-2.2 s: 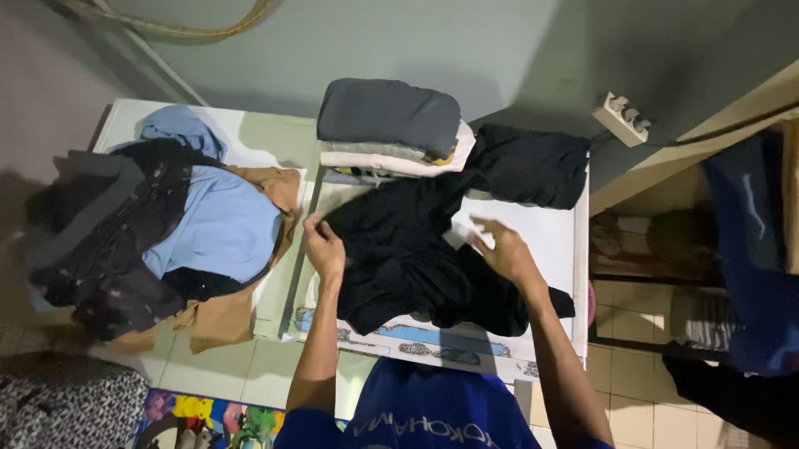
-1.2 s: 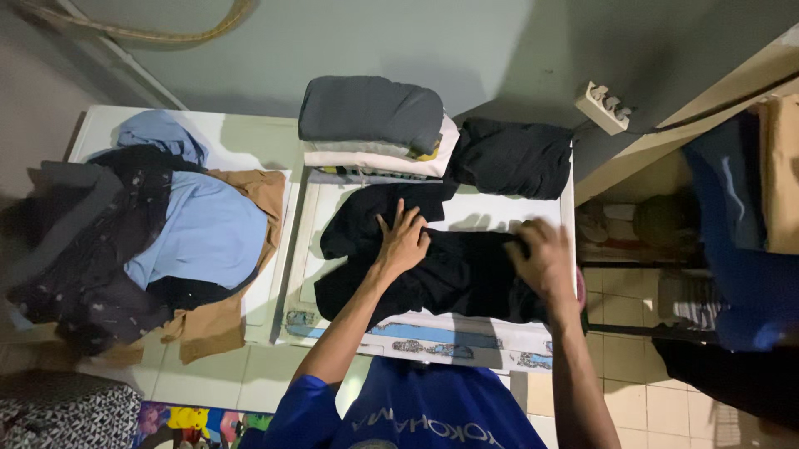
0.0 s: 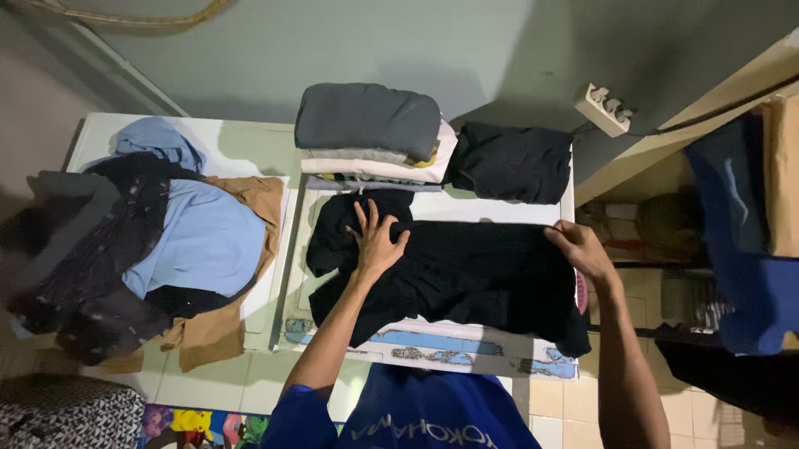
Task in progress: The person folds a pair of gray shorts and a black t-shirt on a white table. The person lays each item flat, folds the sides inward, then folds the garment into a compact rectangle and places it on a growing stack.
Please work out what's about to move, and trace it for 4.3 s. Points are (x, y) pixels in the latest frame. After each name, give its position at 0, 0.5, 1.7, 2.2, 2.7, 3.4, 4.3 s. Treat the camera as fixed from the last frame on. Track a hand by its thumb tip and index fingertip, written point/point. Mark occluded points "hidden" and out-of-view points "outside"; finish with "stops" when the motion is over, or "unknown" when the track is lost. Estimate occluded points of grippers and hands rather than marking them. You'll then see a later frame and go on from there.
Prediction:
left hand: (407, 235)/(395, 223) (397, 227)/(386, 218) (423, 263)/(412, 215) (426, 265)/(412, 229) (432, 285)/(427, 260) (391, 329)/(398, 320) (434, 292)/(423, 251)
right hand: (548, 234)/(550, 243) (541, 235)/(550, 226) (495, 265)/(514, 231) (472, 283)/(490, 249) (465, 304)/(473, 273) (502, 345)/(499, 327) (536, 322)/(558, 310)

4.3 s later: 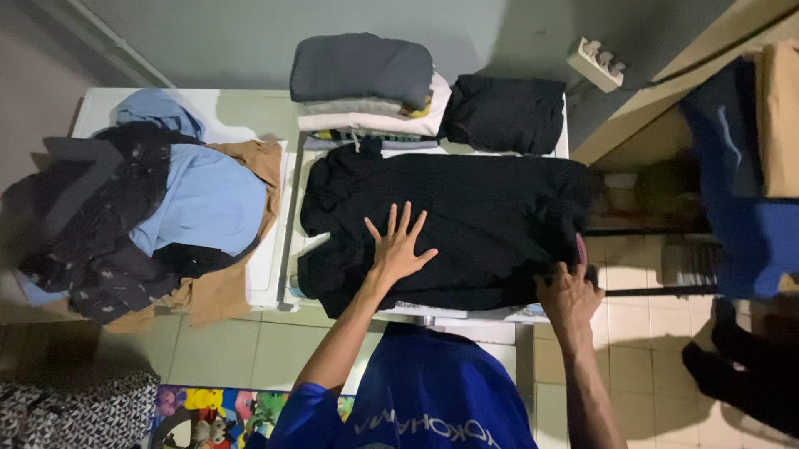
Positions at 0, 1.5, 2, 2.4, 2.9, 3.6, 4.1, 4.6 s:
black t-shirt: (443, 231) (446, 226) (442, 244) (443, 250) (443, 248) (440, 243) stops
left hand: (434, 253)/(423, 213) (434, 229)/(425, 175) (421, 249)/(405, 200) (415, 234)/(400, 207) (417, 225)/(409, 202) (425, 199)/(417, 167) (401, 194)/(403, 185) (345, 163)/(330, 145)
right hand: (537, 277)/(559, 264) (505, 232)/(522, 179) (505, 233)/(522, 203) (502, 237)/(520, 209) (508, 228)/(523, 208) (514, 196)/(532, 170) (523, 195)/(536, 172) (418, 172)/(415, 165)

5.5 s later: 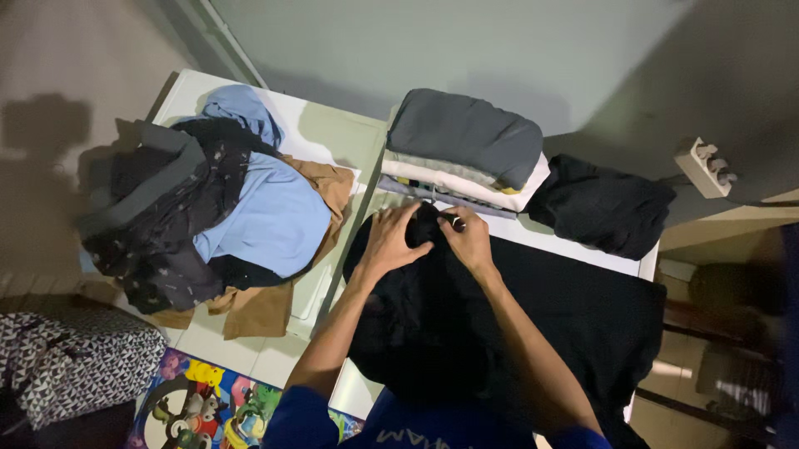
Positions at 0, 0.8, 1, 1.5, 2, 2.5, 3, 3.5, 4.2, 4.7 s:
black t-shirt: (493, 324) (487, 325) (488, 323) (489, 322) (488, 327) (487, 322) (489, 313) (496, 305) (496, 339) (491, 344)
left hand: (427, 243)/(416, 205) (406, 206)/(407, 195) (390, 188)/(392, 176) (395, 202)/(397, 189) (381, 245)/(374, 243) (457, 251)/(460, 236) (458, 220)/(459, 206) (460, 208)/(459, 203) (438, 264)/(442, 260) (440, 303)/(432, 291)
right hand: (442, 220)/(446, 211) (424, 215)/(431, 198) (432, 210)/(442, 192) (454, 205)/(455, 198) (427, 269)/(428, 260) (538, 260)/(538, 252) (618, 277)/(623, 259) (638, 263)/(648, 258) (659, 344)/(665, 341) (628, 366)/(635, 363)

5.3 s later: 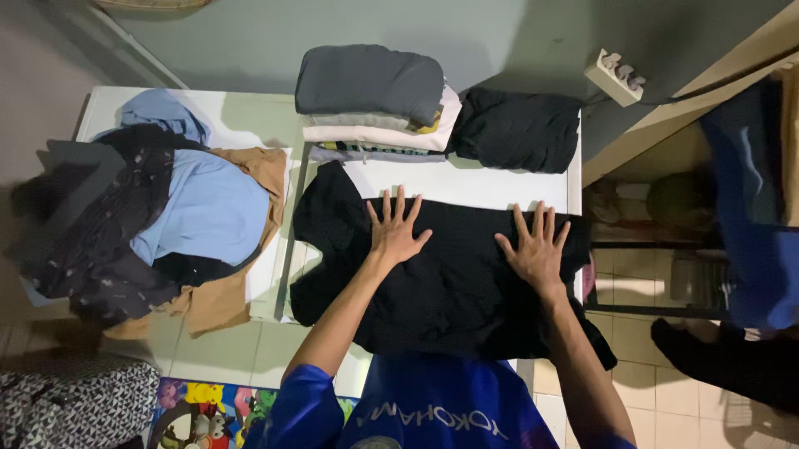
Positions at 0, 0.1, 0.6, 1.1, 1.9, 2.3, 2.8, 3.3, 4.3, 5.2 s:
black t-shirt: (443, 274) (444, 266) (443, 261) (442, 267) (436, 262) (433, 262) (425, 263) (437, 265) (443, 259) (447, 267)
left hand: (429, 233)/(418, 196) (433, 219)/(421, 182) (435, 228)/(428, 196) (419, 297)/(394, 247) (412, 294)/(386, 241) (412, 291)/(385, 240) (478, 323)/(487, 300) (539, 326)/(543, 295) (578, 287)/(586, 252) (421, 234)/(430, 216)
right hand: (497, 238)/(517, 204) (500, 222)/(520, 190) (497, 222)/(521, 193) (506, 300)/(540, 272) (572, 295)/(585, 304) (571, 321)/(579, 316) (563, 316)/(573, 318) (601, 328)/(593, 331) (585, 352)/(601, 359) (544, 244)/(545, 222)

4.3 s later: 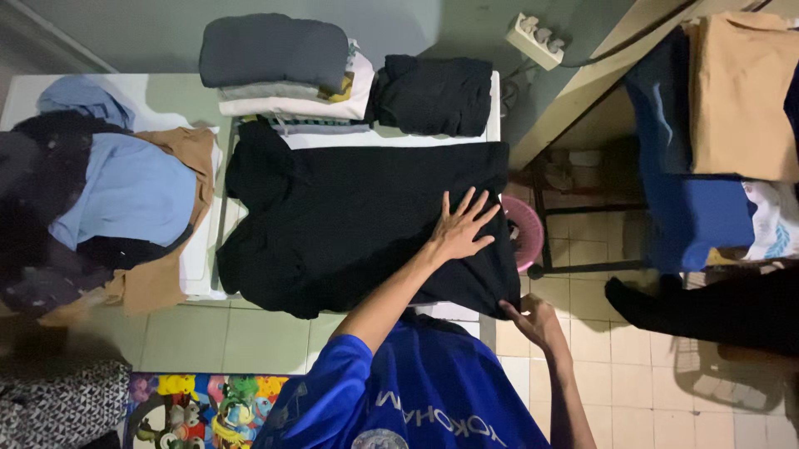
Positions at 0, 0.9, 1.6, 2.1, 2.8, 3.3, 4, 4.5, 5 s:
black t-shirt: (366, 224) (365, 230) (349, 238) (348, 251) (353, 245) (361, 239) (347, 231) (355, 234) (359, 237)
left hand: (492, 240)/(497, 205) (340, 200)/(347, 181) (276, 181)/(282, 172) (292, 241)/(286, 224) (355, 203)/(346, 172) (363, 199)/(357, 171) (243, 193)/(226, 186) (250, 193)/(235, 193) (247, 178)/(241, 177)
right hand: (505, 303)/(523, 309) (455, 200)/(455, 178) (499, 184)/(500, 177) (466, 251)/(472, 246) (452, 189)/(470, 166) (467, 184)/(486, 162) (267, 221)/(265, 189) (264, 217)/(269, 193) (264, 216)/(280, 193)

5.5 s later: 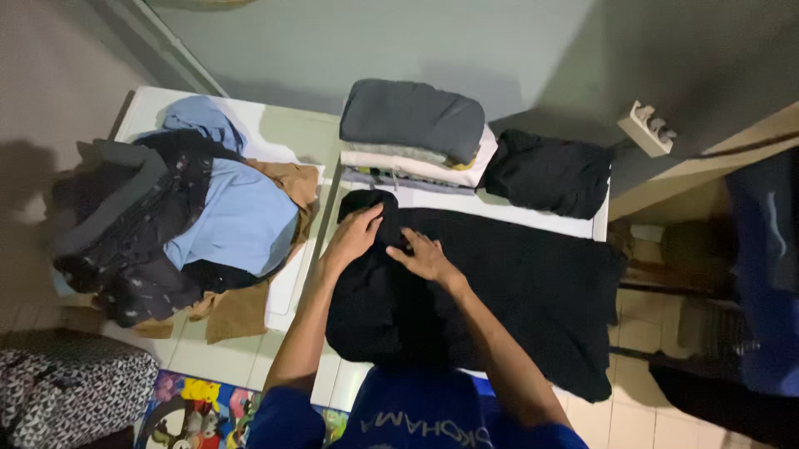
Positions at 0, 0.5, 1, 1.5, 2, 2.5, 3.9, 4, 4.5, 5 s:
black t-shirt: (477, 293) (478, 290) (477, 291) (471, 290) (468, 289) (468, 291) (464, 283) (468, 287) (464, 287) (461, 288)
left hand: (379, 218)/(381, 205) (375, 221)/(367, 202) (355, 255)/(345, 230) (352, 279)/(346, 248) (352, 284)/(354, 252) (349, 290)/(364, 270) (340, 205)/(335, 201) (345, 203)/(340, 198) (333, 228)/(309, 208) (329, 221)/(317, 200)
right hand: (390, 250)/(404, 228) (392, 266)/(399, 212) (403, 262)/(396, 246) (382, 293)/(380, 249) (386, 283)/(373, 262) (386, 288)/(375, 264) (401, 219)/(409, 215) (403, 217)/(412, 212) (389, 252)/(402, 228) (397, 256)/(399, 244)

